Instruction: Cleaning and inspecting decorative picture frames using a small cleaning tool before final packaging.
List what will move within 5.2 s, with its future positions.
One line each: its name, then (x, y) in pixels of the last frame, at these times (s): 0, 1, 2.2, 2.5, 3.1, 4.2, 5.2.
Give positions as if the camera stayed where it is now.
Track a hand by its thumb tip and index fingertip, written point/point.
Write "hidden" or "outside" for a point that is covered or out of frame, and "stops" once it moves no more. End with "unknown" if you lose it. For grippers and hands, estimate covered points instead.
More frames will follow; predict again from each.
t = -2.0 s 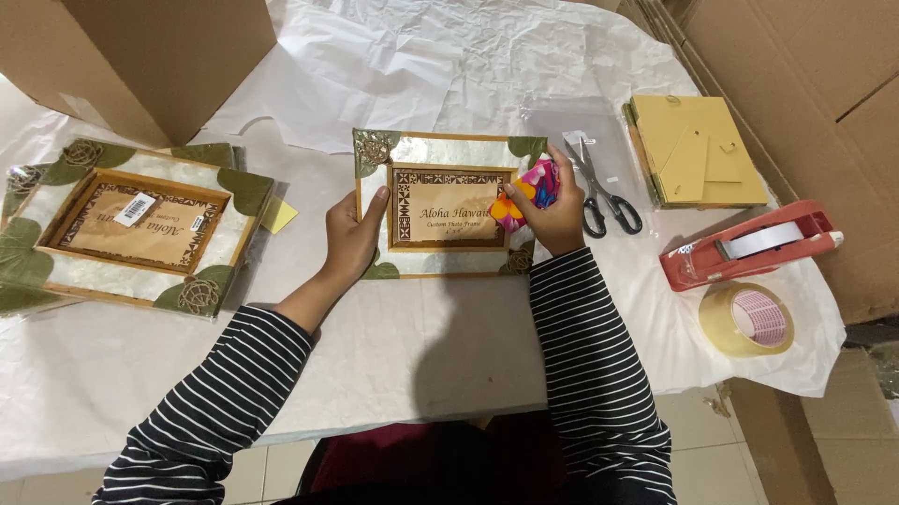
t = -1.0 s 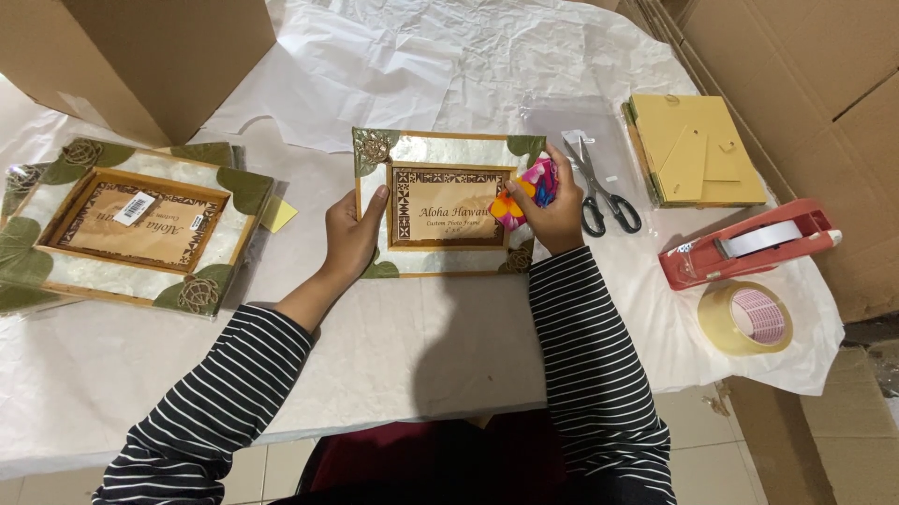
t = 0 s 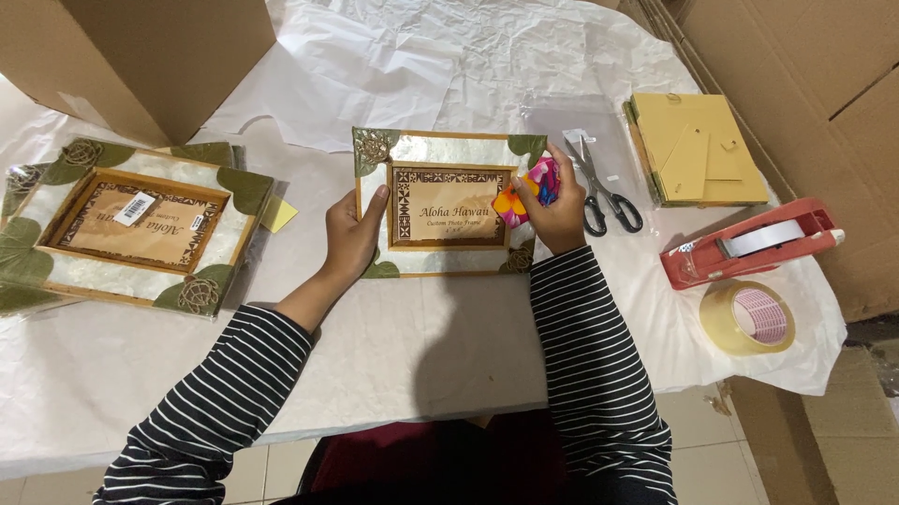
right hand: (509, 181)/(541, 143) (530, 175)/(543, 147) (519, 175)/(541, 144) (533, 173)/(543, 145) (512, 180)/(540, 145) (528, 174)/(540, 145) (509, 182)/(541, 145)

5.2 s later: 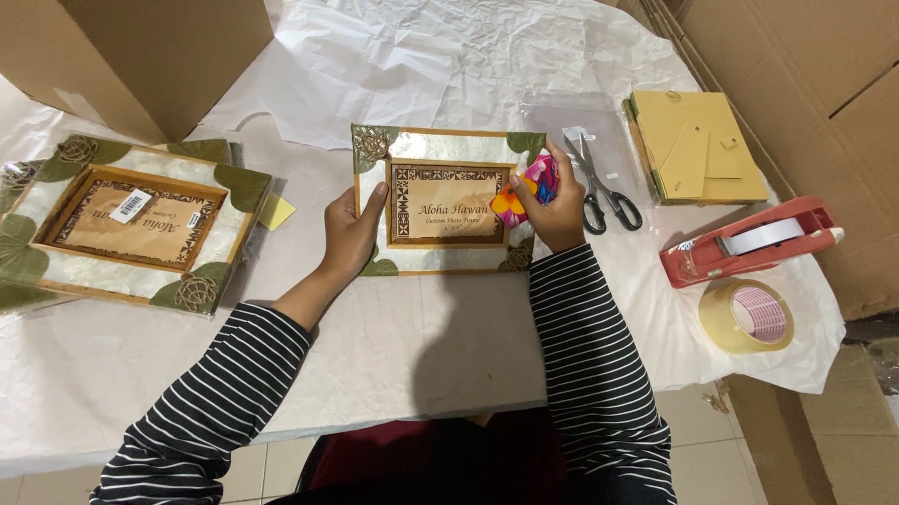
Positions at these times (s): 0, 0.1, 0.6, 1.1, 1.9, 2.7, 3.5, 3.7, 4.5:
right hand: (508, 180)/(541, 143) (510, 180)/(542, 143) (517, 175)/(540, 143) (529, 171)/(541, 144) (511, 178)/(540, 142) (528, 171)/(539, 144) (517, 175)/(539, 144) stops

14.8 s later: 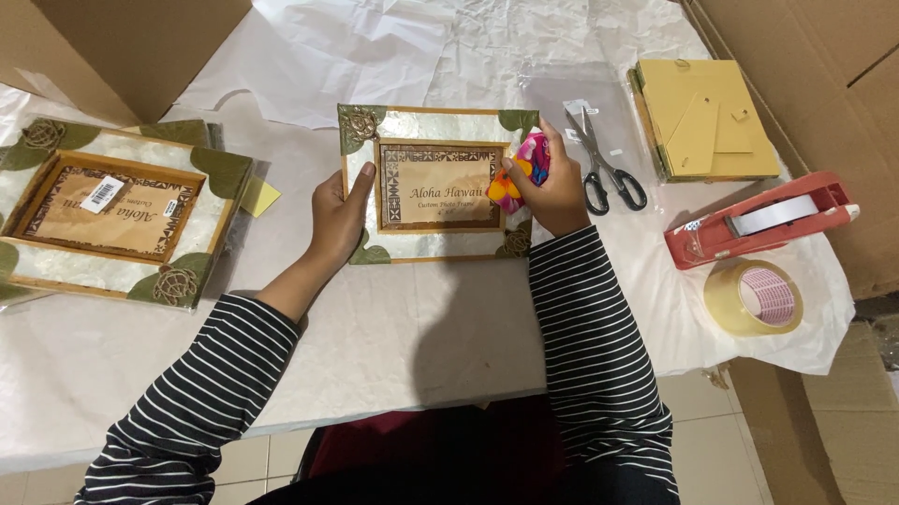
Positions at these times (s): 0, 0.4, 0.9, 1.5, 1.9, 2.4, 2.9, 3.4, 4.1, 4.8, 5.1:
pink and orange cleaning cloth: (518, 171) (519, 170) (519, 171) (519, 171) (519, 171) (519, 171) (519, 171) (523, 169) (524, 168) (561, 153) (546, 156)
right hand: (502, 163)/(535, 122) (499, 167)/(538, 121) (502, 163)/(538, 121) (507, 156)/(536, 121) (508, 154)/(535, 120) (505, 158)/(535, 120) (505, 158)/(536, 120) (518, 152)/(534, 119) (513, 154)/(536, 118) (574, 137)/(595, 117) (552, 142)/(564, 126)

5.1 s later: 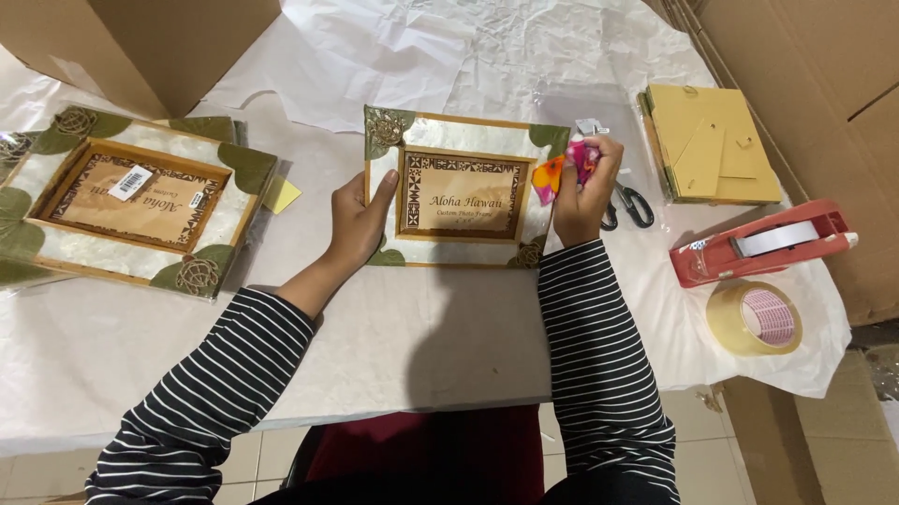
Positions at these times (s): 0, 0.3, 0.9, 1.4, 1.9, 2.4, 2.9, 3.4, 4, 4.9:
right hand: (569, 156)/(582, 142) (550, 165)/(552, 146) (560, 162)/(549, 174) (551, 157)/(549, 170) (546, 159)/(552, 172) (559, 155)/(552, 171) (557, 157)/(548, 168) (550, 160)/(547, 169) (561, 159)/(552, 175) (562, 157)/(552, 172)

